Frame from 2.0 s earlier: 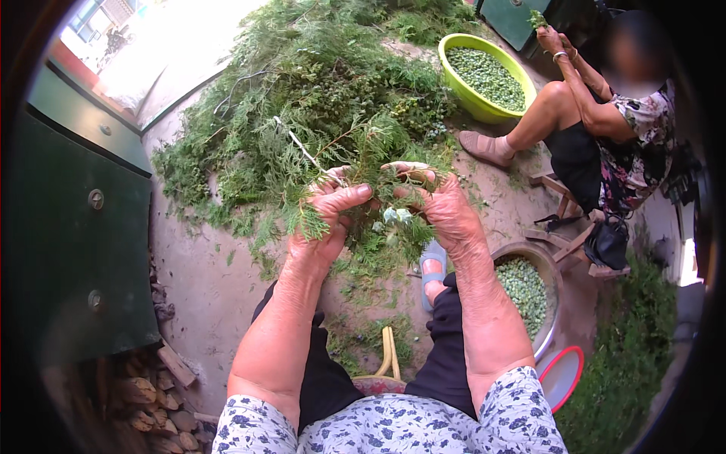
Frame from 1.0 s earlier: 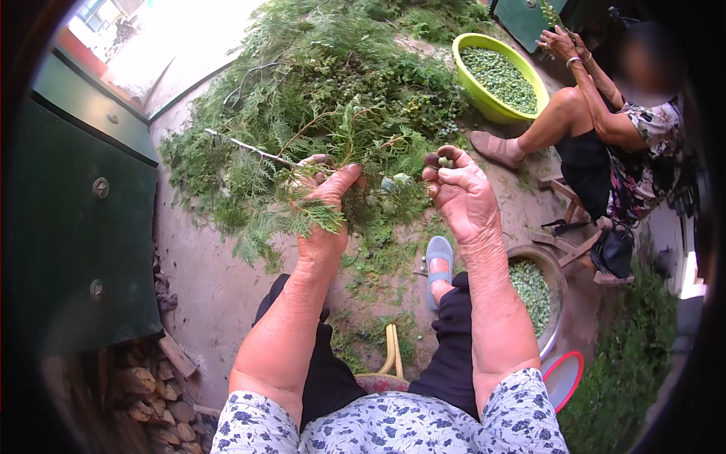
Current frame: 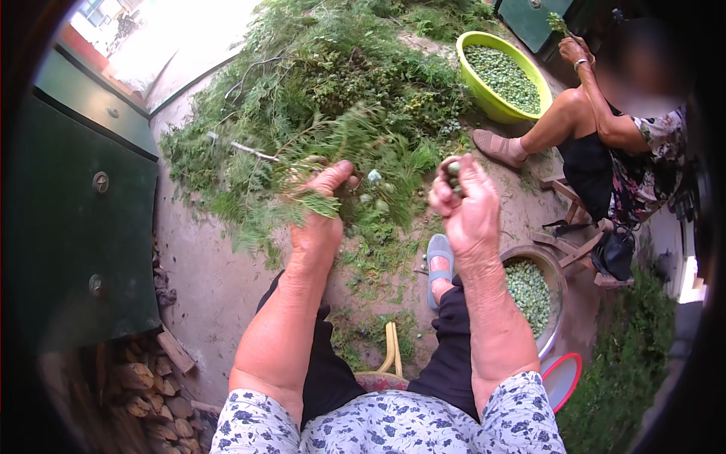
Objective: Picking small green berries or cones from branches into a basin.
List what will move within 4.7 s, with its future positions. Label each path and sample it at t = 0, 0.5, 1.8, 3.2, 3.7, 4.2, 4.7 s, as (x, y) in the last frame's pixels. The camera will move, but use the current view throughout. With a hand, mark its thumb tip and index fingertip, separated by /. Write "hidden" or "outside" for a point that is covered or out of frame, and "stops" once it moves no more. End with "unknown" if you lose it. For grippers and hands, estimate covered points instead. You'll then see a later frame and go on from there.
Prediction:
green cypress branch with cones: (321, 173) (329, 173) (380, 226) (389, 330) (413, 350) (394, 329) (395, 345)
left hand: (348, 167)/(331, 157) (357, 167)/(350, 164) (389, 220)/(382, 210) (370, 329)/(368, 307) (401, 346)/(403, 307) (391, 339)/(390, 329) (390, 342)/(397, 327)
right hand: (464, 158)/(447, 162) (399, 202)/(394, 165) (575, 324)/(569, 317) (417, 351)/(420, 334) (435, 358)/(433, 330) (463, 340)/(465, 333) (414, 340)/(410, 323)

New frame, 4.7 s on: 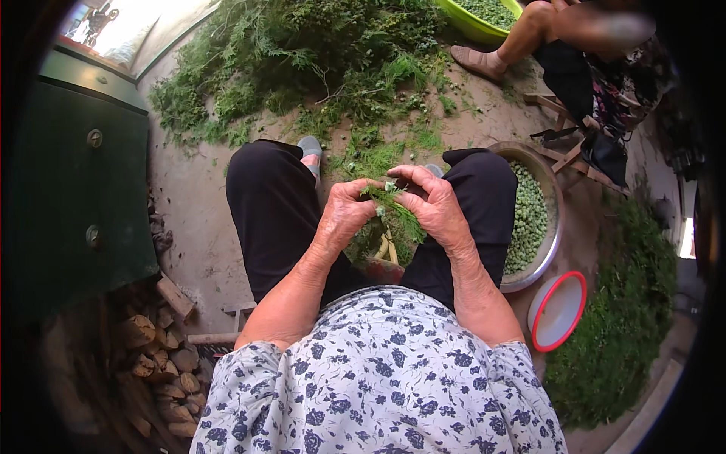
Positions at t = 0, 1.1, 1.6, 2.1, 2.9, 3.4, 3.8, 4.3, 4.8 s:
green cypress branch with cones: (382, 207) (370, 180) (375, 189) (355, 173) (353, 175) (371, 186) (373, 187) (365, 184) (375, 185)
left hand: (378, 207)/(383, 191) (376, 189)/(357, 204) (381, 201)/(364, 207) (350, 170)/(343, 177) (355, 165)/(350, 177) (378, 199)/(377, 198) (380, 199)/(380, 198) (370, 193)/(364, 195) (382, 197)/(379, 201)
right hand: (401, 194)/(394, 176) (430, 164)/(430, 156) (396, 175)/(394, 178) (550, 191)/(557, 179) (382, 206)/(377, 196) (404, 180)/(392, 180) (402, 181)/(393, 186) (422, 177)/(417, 172) (404, 184)/(396, 183)

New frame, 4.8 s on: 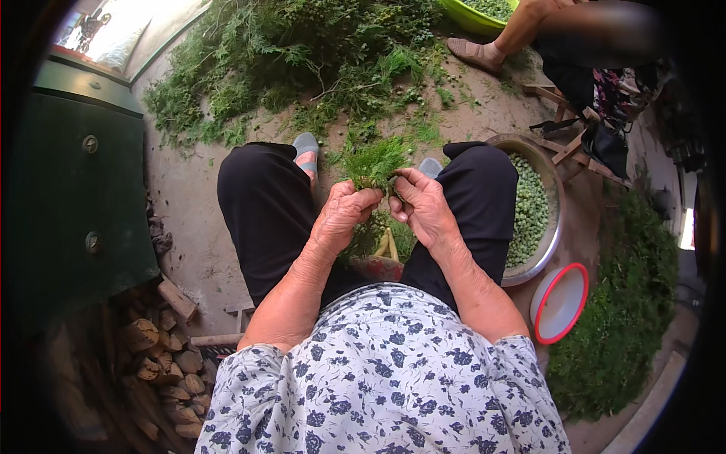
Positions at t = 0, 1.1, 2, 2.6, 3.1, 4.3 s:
green cypress branch with cones: (372, 182) (367, 184) (388, 204) (363, 182) (378, 200) (357, 188)
left hand: (379, 194)/(376, 199) (383, 188)/(381, 188) (389, 199)/(390, 182) (378, 186)/(379, 182) (381, 201)/(385, 185) (360, 182)/(354, 186)
right hand: (402, 180)/(393, 180) (394, 179)/(389, 170) (408, 191)/(408, 170) (396, 181)/(394, 170) (400, 182)/(400, 174) (526, 166)/(531, 153)

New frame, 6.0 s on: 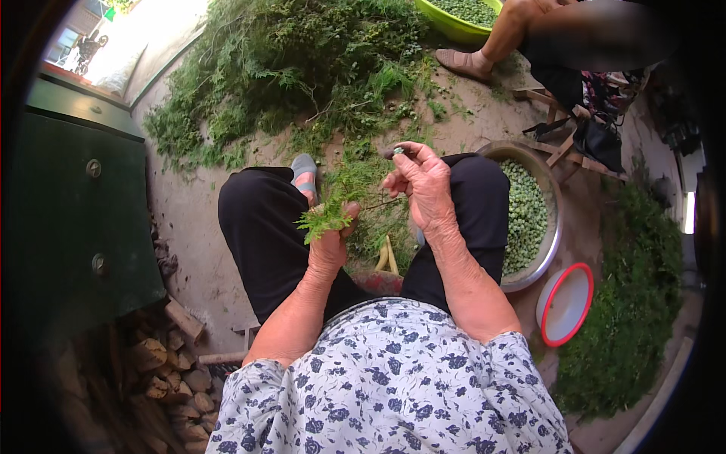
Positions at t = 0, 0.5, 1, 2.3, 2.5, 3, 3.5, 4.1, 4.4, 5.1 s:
green cypress branch with cones: (346, 210) (329, 185) (332, 178) (376, 168) (362, 180) (346, 193) (341, 192) (339, 192) stops
left hand: (351, 209)/(348, 212) (286, 176)/(292, 192) (278, 170)/(289, 187) (386, 217)/(375, 187) (384, 215)/(386, 207) (357, 194)/(358, 201) (360, 196)/(353, 201) (357, 197)/(352, 202) (351, 201)/(347, 206) (350, 201)/(349, 206)
right hand: (403, 153)/(401, 148) (548, 183)/(558, 175) (383, 175)/(377, 174) (378, 160)/(378, 168) (374, 159)/(367, 158) (397, 184)/(395, 167) (410, 156)/(406, 155) (381, 174)/(382, 169) (420, 147)/(414, 148) (399, 171)/(399, 159)

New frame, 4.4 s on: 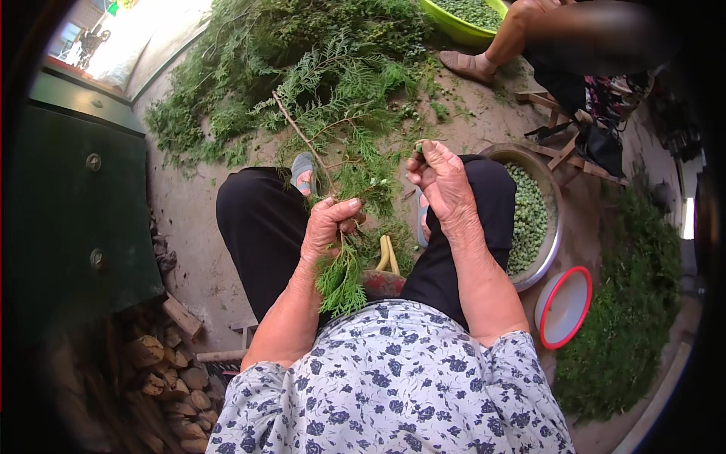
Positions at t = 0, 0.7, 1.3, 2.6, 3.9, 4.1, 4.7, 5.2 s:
left hand: (356, 201)/(352, 205) (354, 201)/(353, 205) (358, 203)/(358, 204) (336, 190)/(341, 211) (345, 180)/(344, 195) (353, 182)/(348, 195) (338, 179)/(339, 190) (334, 178)/(340, 190)
right hand: (426, 148)/(420, 149) (404, 172)/(405, 159) (393, 190)/(381, 175) (401, 170)/(395, 162) (405, 166)/(400, 178) (406, 164)/(409, 170) (423, 154)/(419, 152) (387, 192)/(383, 185)

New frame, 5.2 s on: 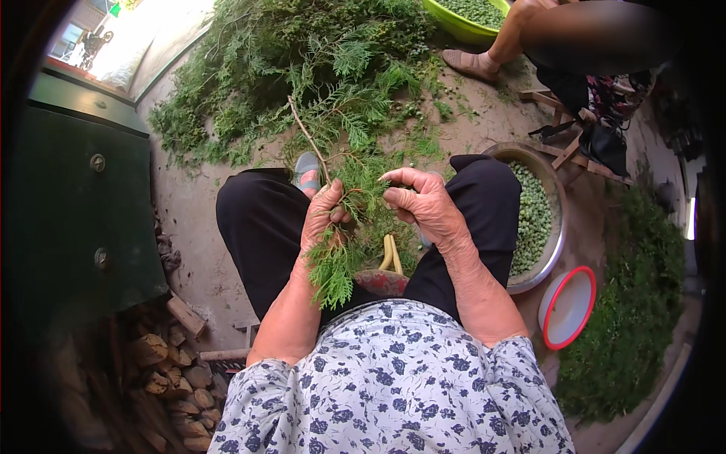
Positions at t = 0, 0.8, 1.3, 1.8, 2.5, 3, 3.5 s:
green cypress branch with cones: (338, 191) (338, 186) (345, 181) (327, 182) (319, 188) (338, 182) (368, 156)
left hand: (336, 178)/(342, 190) (343, 179)/(349, 188) (360, 189)/(360, 194) (310, 168)/(329, 170) (309, 164)/(324, 173) (343, 177)/(349, 195) (362, 207)/(345, 210)
right hand: (389, 192)/(385, 184) (389, 187)/(388, 177) (402, 172)/(406, 171) (536, 152)/(539, 146) (556, 227)/(561, 218) (555, 207)/(557, 201) (462, 90)/(459, 62)

